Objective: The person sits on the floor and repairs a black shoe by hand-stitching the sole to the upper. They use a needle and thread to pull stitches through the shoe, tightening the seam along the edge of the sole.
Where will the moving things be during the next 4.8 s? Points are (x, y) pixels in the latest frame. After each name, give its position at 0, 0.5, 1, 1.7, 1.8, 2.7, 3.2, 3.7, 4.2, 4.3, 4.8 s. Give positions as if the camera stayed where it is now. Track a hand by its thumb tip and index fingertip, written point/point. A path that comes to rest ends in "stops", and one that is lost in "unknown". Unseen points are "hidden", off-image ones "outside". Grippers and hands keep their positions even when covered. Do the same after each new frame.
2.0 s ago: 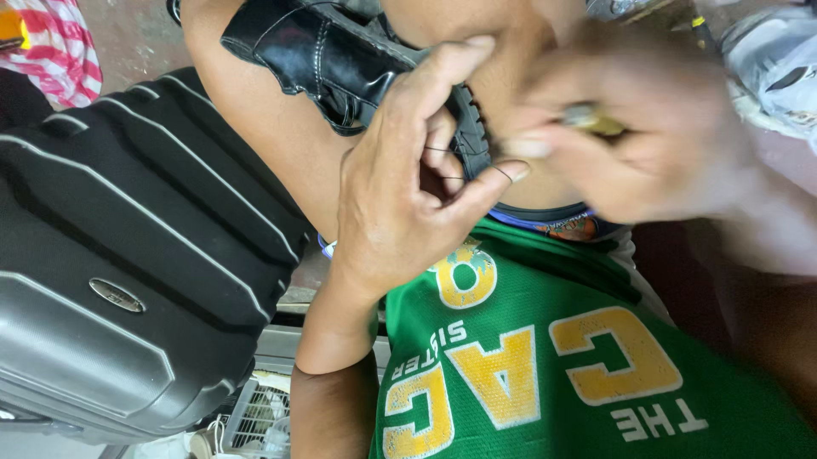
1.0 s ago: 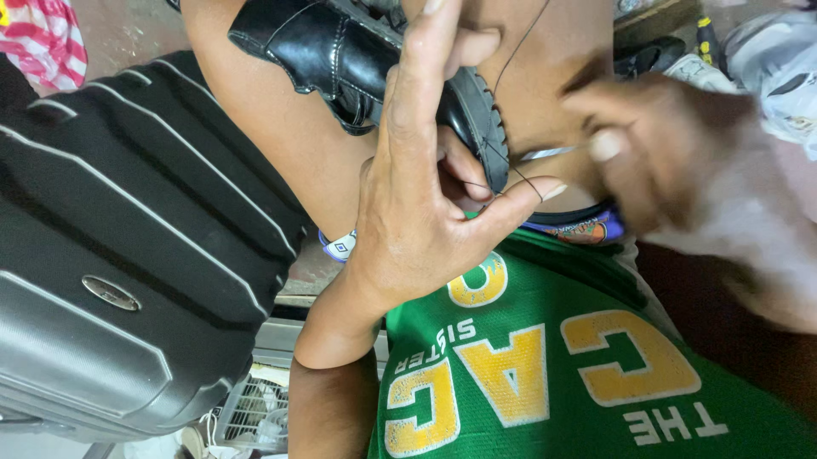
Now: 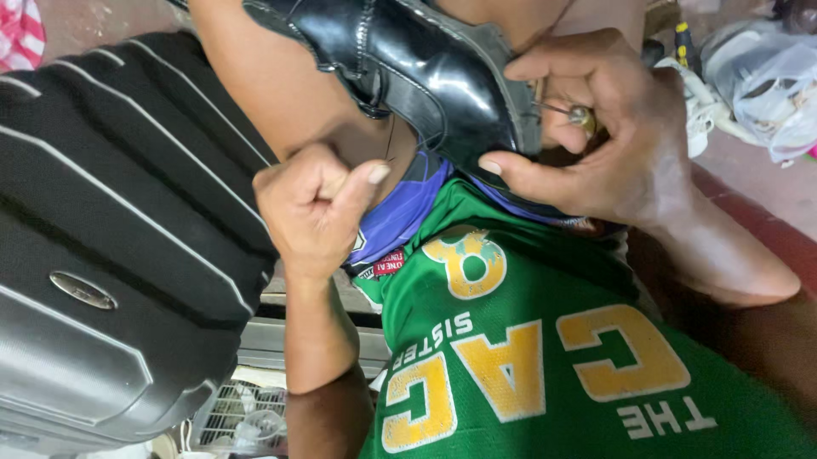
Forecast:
black leather shoe: (411, 61) (421, 64) (406, 66) (405, 70) (402, 66) (417, 86) (423, 78) (407, 84) stops
stitching awl with yellowish handle: (581, 116) (582, 121) (570, 129) (584, 139) (580, 137) (577, 116) (599, 104) (544, 152) (519, 152) (518, 151) (511, 142)
black thread: (388, 138) (337, 141) (315, 154) (314, 131) (424, 141) (310, 166) (314, 163) (326, 152) (329, 148) (331, 146) (329, 154)
left hand: (376, 164)/(331, 204) (206, 157)/(219, 208) (444, 127)/(448, 116) (415, 122)/(378, 166) (396, 131)/(362, 175) (467, 161)/(457, 139) (457, 167)/(454, 141) (499, 193)/(473, 125) (500, 200)/(476, 117) (502, 198)/(476, 119) (506, 185)/(460, 128)
right hand: (494, 155)/(530, 67) (509, 147)/(565, 47) (492, 174)/(520, 66) (536, 160)/(546, 134) (547, 159)/(564, 144) (527, 129)/(552, 149) (577, 101)/(575, 124) (572, 151)/(540, 134) (578, 164)/(537, 140) (581, 165)/(535, 136) (584, 177)/(547, 138)

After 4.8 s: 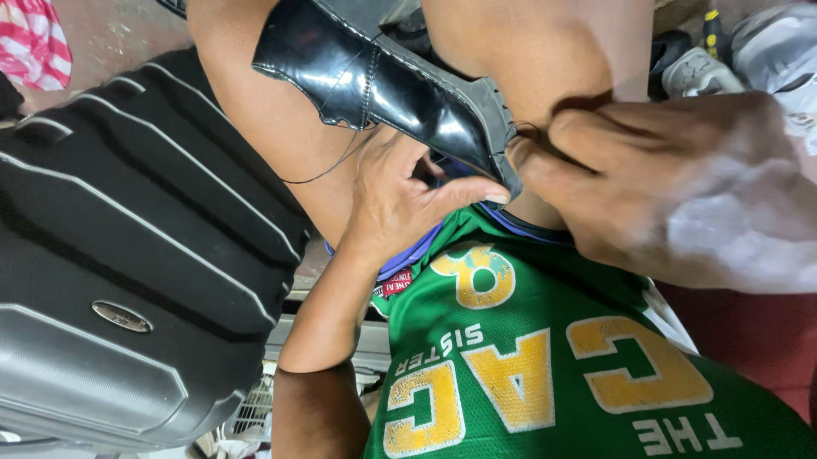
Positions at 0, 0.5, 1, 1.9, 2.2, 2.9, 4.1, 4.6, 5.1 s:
black leather shoe: (402, 96) (403, 99) (428, 96) (407, 96) (408, 88) (389, 95) (394, 82) (379, 91) (392, 96)
stitching awl with yellowish handle: (506, 154) (514, 146) (539, 132) hidden hidden (632, 131) (558, 163) (633, 37) (620, 139)
black thread: (325, 172) (332, 133) (314, 167) (305, 186) (304, 177) (526, 127) (475, 168) (512, 188) (554, 146)
left hand: (505, 194)/(456, 138) (334, 193)/(343, 199) (428, 168)/(403, 144) (436, 164)/(437, 158) (438, 162)/(420, 174) (425, 185)/(393, 168) (513, 188)/(512, 76) (527, 202)/(457, 73) (383, 151)/(385, 135)
right hand: (582, 187)/(541, 149) (539, 151)/(556, 140) (543, 138)/(550, 122) (560, 176)/(568, 181) (572, 172)/(552, 157) (579, 163)/(650, 135) (511, 193)/(523, 162) (594, 165)/(573, 126) (591, 179)/(584, 86)

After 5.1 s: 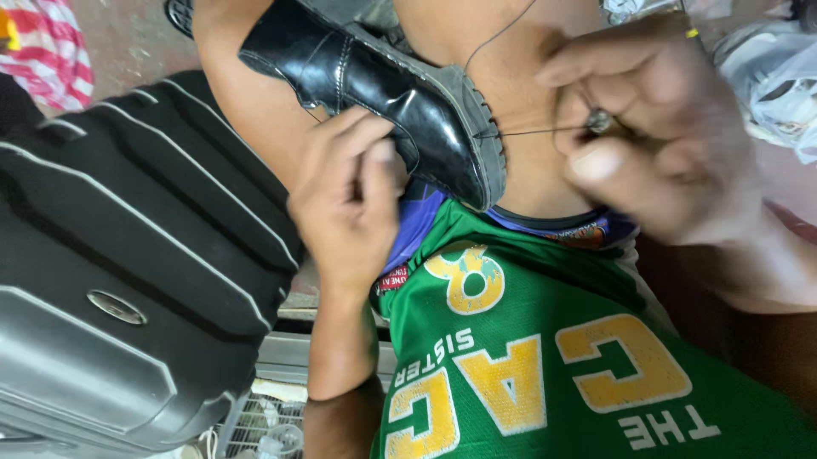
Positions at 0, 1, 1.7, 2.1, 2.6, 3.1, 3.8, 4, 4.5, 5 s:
black leather shoe: (383, 92) (400, 92) (390, 89) (390, 81) (395, 102) (373, 98) (383, 100) (385, 97) (373, 121) (359, 156)
stitching awl with yellowish handle: (599, 121) (607, 140) (592, 129) (556, 133) (505, 139) (558, 129) (626, 116) (712, 76) (537, 131) (417, 158)
black thread: (536, 131) (551, 136) (527, 136) (530, 132) (297, 181) (511, 57) (507, 74) (302, 176) (296, 176) (293, 198)
left hand: (375, 145)/(377, 129) (417, 156)/(413, 142) (387, 163)/(369, 199) (427, 138)/(417, 133) (448, 166)/(441, 152) (469, 181)/(433, 123) (474, 194)/(436, 125) (477, 189)/(440, 119) (461, 207)/(432, 172) (453, 253)/(429, 199)
right hand: (573, 161)/(563, 73) (570, 187)/(544, 58) (554, 152)/(554, 133) (564, 106)/(575, 147) (459, 132)/(499, 145) (616, 55)/(580, 60) (577, 150)/(567, 105) (609, 105)/(594, 90) (528, 161)/(495, 116) (481, 166)/(450, 140)

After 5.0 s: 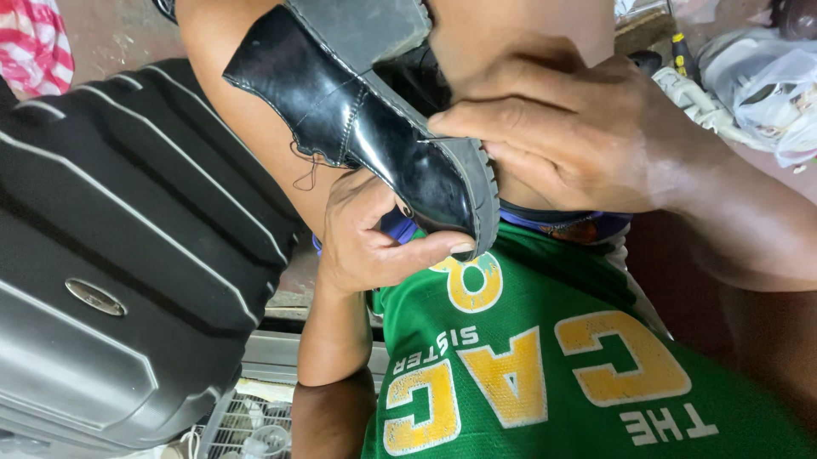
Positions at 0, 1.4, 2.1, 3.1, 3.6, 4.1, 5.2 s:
black leather shoe: (377, 134) (428, 128) (399, 121) (406, 116) (409, 118) (408, 110) (415, 103)
stitching awl with yellowish handle: (437, 139) (595, 64) (505, 153) (512, 146) hidden hidden (557, 119)
black thread: (306, 172) (364, 156) (346, 160) (346, 158) (347, 163) (352, 152) (324, 187)
left hand: (464, 239)/(445, 182) (514, 211)/(495, 160) (502, 198)/(482, 147) (500, 190)/(472, 131) (500, 189)/(467, 142) (496, 183)/(467, 147) (426, 169)/(415, 152)
right hand: (499, 151)/(472, 122) (582, 86)/(575, 103) (557, 156)/(523, 141) (585, 186)/(533, 138) (560, 175)/(537, 142) (518, 154)/(545, 133) (524, 134)/(532, 116)

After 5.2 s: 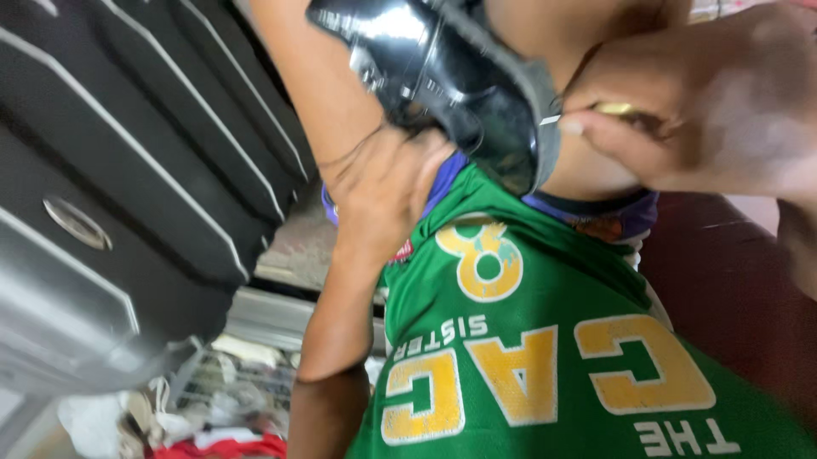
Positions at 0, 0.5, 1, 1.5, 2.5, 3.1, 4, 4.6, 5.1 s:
black leather shoe: (447, 77) (439, 97) (442, 106) (450, 98) (433, 89) (423, 73) (423, 81) (433, 88) (439, 90)
stitching awl with yellowish handle: (600, 111) (543, 150) (541, 159) (579, 153) (656, 140) (636, 147) (582, 163) (567, 162) (569, 157)
black thread: (338, 159) (356, 160) (645, 64) (656, 48) (567, 117) (573, 157) (541, 180) (615, 61) (364, 159)
left hand: (448, 150)/(440, 130) (434, 149)/(443, 156) (468, 168)/(458, 170) (476, 153)/(459, 158) (541, 154)/(543, 130) (504, 167)/(518, 99) (549, 186)/(516, 50) (467, 140)/(460, 144) (313, 154)/(296, 177)
right hand: (561, 123)/(572, 105) (562, 163)/(575, 142) (585, 179)/(580, 161) (589, 171)/(573, 128) (583, 150)/(636, 117) (603, 175)/(602, 155) (628, 164)/(601, 132) (497, 198)/(525, 115) (496, 179)/(532, 89)

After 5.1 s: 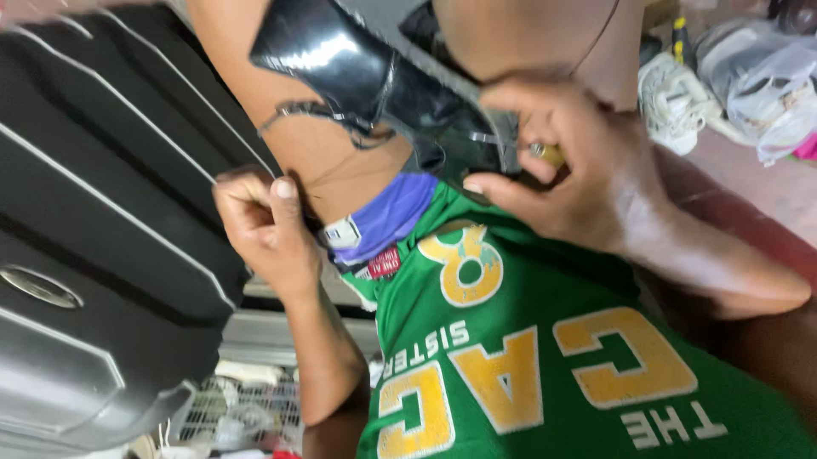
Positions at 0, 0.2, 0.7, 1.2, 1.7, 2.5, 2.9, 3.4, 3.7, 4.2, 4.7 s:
black leather shoe: (402, 92) (410, 78) (410, 86) (406, 88) (411, 103) (390, 118) (403, 134) (407, 136) (409, 132) (418, 139) (420, 132)
stitching awl with yellowish handle: (543, 150) (559, 144) (582, 134) (612, 121) (543, 145) (579, 135) (492, 186) (494, 184) (499, 182) (499, 178) (494, 173)
black thread: (334, 168) (296, 154) (303, 155) (526, 138) (318, 169) (517, 116) (302, 142) (305, 144) (306, 143) (306, 152) (312, 142)
left hand: (280, 169)/(265, 194) (361, 179)/(371, 172) (430, 149)/(415, 151) (413, 146)/(407, 135) (432, 146)/(398, 185) (474, 195)/(455, 158) (468, 217)/(453, 173) (468, 220)/(450, 191) (473, 220)/(449, 174) (476, 210)/(452, 161) (467, 203)/(442, 162)
right hand: (471, 178)/(497, 84) (517, 197)/(536, 55) (498, 193)/(526, 95) (543, 146)/(579, 127) (501, 151)/(534, 159) (599, 147)/(565, 124) (547, 194)/(510, 174) (555, 193)/(513, 168) (557, 193)/(520, 168) (562, 195)/(513, 161) (517, 177)/(526, 161)

